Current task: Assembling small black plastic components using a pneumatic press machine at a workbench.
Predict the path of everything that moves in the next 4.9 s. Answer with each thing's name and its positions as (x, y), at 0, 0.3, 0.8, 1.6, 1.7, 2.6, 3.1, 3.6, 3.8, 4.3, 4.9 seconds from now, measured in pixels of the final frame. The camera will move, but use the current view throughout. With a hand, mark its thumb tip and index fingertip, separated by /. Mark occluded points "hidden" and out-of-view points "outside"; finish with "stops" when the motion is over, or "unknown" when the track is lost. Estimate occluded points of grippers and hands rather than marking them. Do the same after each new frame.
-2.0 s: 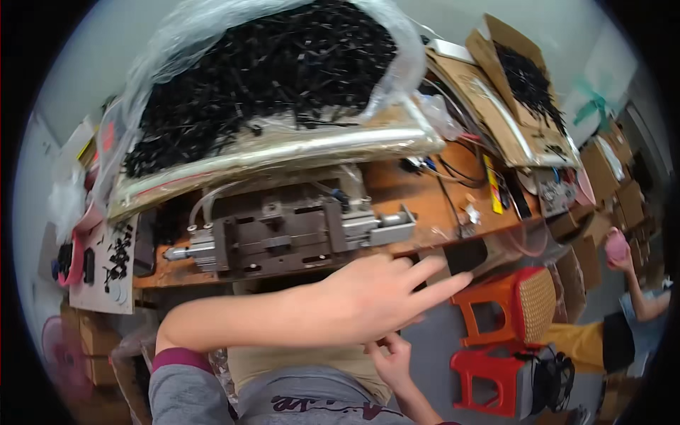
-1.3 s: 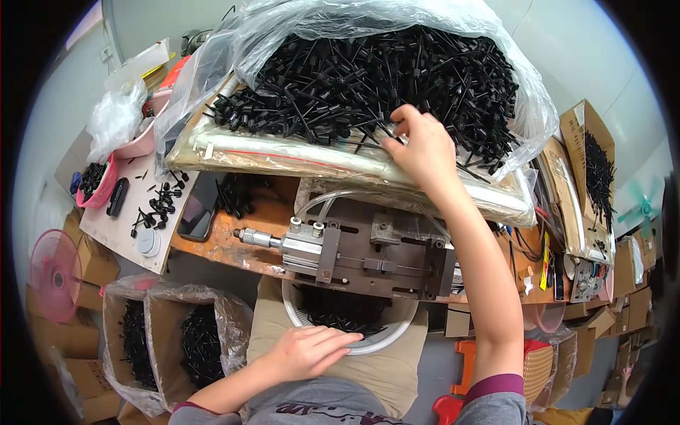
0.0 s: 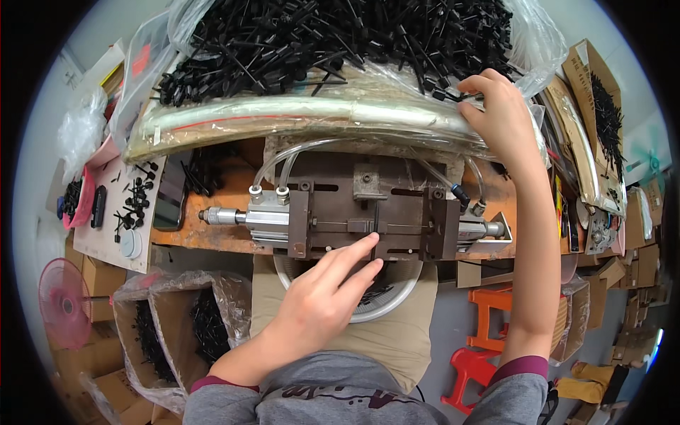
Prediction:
black plastic wand with cap: (376, 225) (369, 222) (368, 217) (371, 222) (369, 223) (368, 242) hidden hidden hidden hidden hidden
black plastic wand with cap: (450, 97) (448, 100) (463, 127) (438, 272) (434, 274) (392, 255) (371, 216) (363, 218) (361, 215) (327, 279) hidden
left hand: (363, 285)/(377, 263) (364, 278)/(369, 261) (359, 274)/(363, 260) (365, 287)/(366, 268) (364, 281)/(367, 264) (362, 306)/(365, 289) (359, 340)/(359, 319) (355, 335)/(353, 324) (349, 334)/(351, 323) (337, 340)/(337, 333) (324, 322)/(319, 314)
right hand: (469, 100)/(466, 85) (465, 106)/(462, 93) (471, 126)/(458, 107) (426, 253)/(430, 231) (411, 270)/(429, 236) (387, 295)/(393, 281) (369, 274)/(371, 262) (364, 279)/(366, 267) (357, 279)/(363, 270) (336, 323)/(341, 312) (316, 332)/(322, 330)

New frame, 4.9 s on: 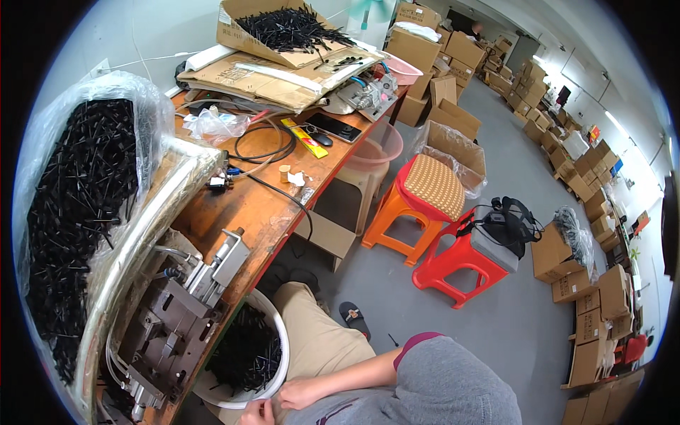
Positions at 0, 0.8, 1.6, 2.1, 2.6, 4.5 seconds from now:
left hand: (269, 401)/(264, 400) (269, 394)/(266, 393) (264, 393)/(262, 391) (261, 395)/(260, 393) (225, 406)/(227, 393) (231, 400)/(217, 384)
right hand: (284, 409)/(288, 402) (279, 423)/(286, 409) outside/(287, 414) (280, 424)/(280, 411) (240, 383)/(249, 383) (104, 229)/(95, 205)

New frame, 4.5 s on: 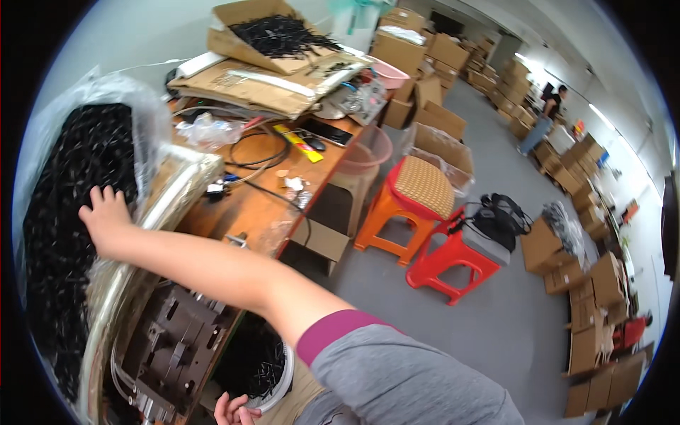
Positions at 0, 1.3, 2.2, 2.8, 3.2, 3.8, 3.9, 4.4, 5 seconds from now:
black plastic wand with cap: hidden hidden (98, 204) (203, 380) (213, 415) (180, 351) (180, 347) (175, 346) (224, 401)
black plastic wand with cap: hidden hidden hidden (175, 359) (202, 365) (250, 351) (250, 352) (252, 357) (236, 362)
left hand: (242, 409)/(225, 393) (241, 404)/(234, 390) (261, 412)/(245, 400) (196, 406)/(166, 384) (227, 405)/(206, 386) (219, 377)/(205, 374) (218, 376)/(205, 372) (213, 376)/(202, 373) (241, 402)/(201, 377)
right hand: (100, 240)/(90, 215) (94, 271)/(81, 238) (99, 201)/(93, 202) (206, 385)/(198, 398) (211, 387)/(191, 404) (217, 339)/(199, 285) (218, 337)/(200, 287) (219, 328)/(201, 303) (209, 327)/(190, 302)

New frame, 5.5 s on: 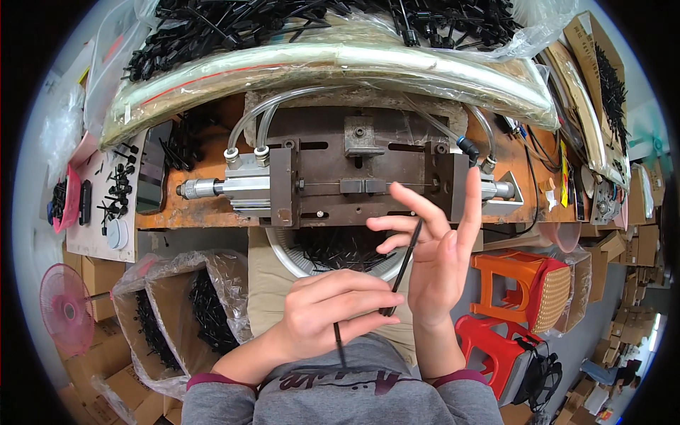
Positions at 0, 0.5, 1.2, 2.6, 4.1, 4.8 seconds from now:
black plastic wand with cap: (338, 338) (319, 349) (322, 360) (321, 360) (388, 269) (378, 259)
black plastic wand with cap: (403, 268) (391, 277) (389, 286) (382, 290) (365, 175) (364, 175)
left hand: (391, 322)/(397, 297) (375, 332)/(379, 307) (375, 335)/(376, 315) (370, 335)/(370, 312) (368, 241)/(364, 223) (369, 248)/(367, 224)
right hand: (460, 228)/(470, 172) (417, 237)/(393, 239) (420, 234)/(400, 239) (410, 247)/(395, 248) (413, 263)/(402, 254) (394, 264)/(398, 248)

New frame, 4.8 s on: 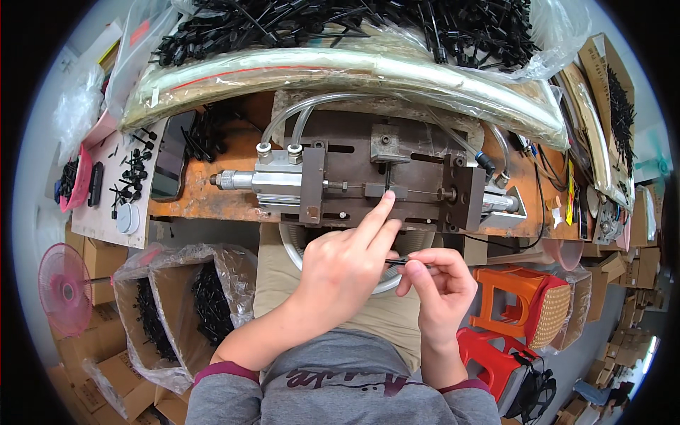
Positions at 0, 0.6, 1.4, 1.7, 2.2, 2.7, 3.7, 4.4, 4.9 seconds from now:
black plastic wand with cap: (388, 181) (400, 282) (393, 292) (366, 281) (317, 258) outside (188, 155) hidden hidden
left hand: (387, 251)/(387, 227) (380, 307)/(378, 293) (376, 304)/(388, 315) (376, 303)/(386, 303) (362, 270)/(367, 254) outside/(127, 1) (190, 163)/(187, 155) (218, 229)/(227, 212) (294, 279)/(310, 265)
right hand: (410, 268)/(415, 253) (451, 254)/(422, 244) (423, 268)/(400, 263) (475, 246)/(461, 238) (376, 273)/(379, 254) (391, 294)/(399, 268) (404, 294)/(407, 268) (466, 77)/(485, 53) (461, 51)/(470, 41)

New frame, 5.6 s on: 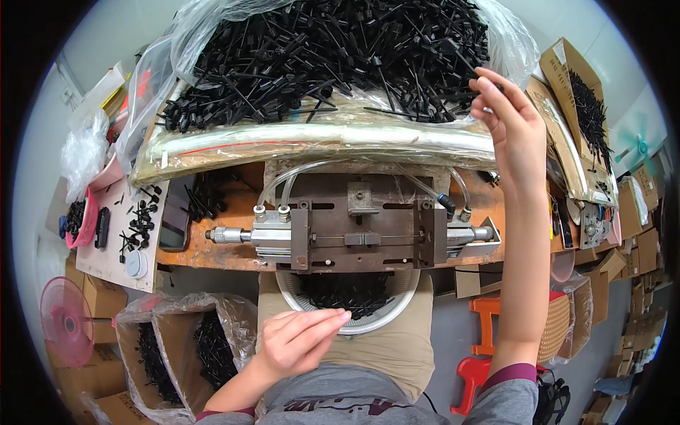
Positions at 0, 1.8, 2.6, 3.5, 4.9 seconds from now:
black plastic wand with cap: (461, 60) (365, 229) (371, 250) (344, 301) hidden
black plastic wand with cap: hidden (405, 257) (382, 241) (368, 234) (439, 268)
left hand: (332, 324)/(344, 313) (365, 284)/(366, 269) (365, 301)/(367, 283) (332, 345)/(336, 328) (157, 189)/(146, 178)
right hand: (483, 85)/(478, 72) (395, 296)/(401, 277) (383, 288)/(383, 274) (370, 290)/(368, 277) (433, 278)/(433, 267)

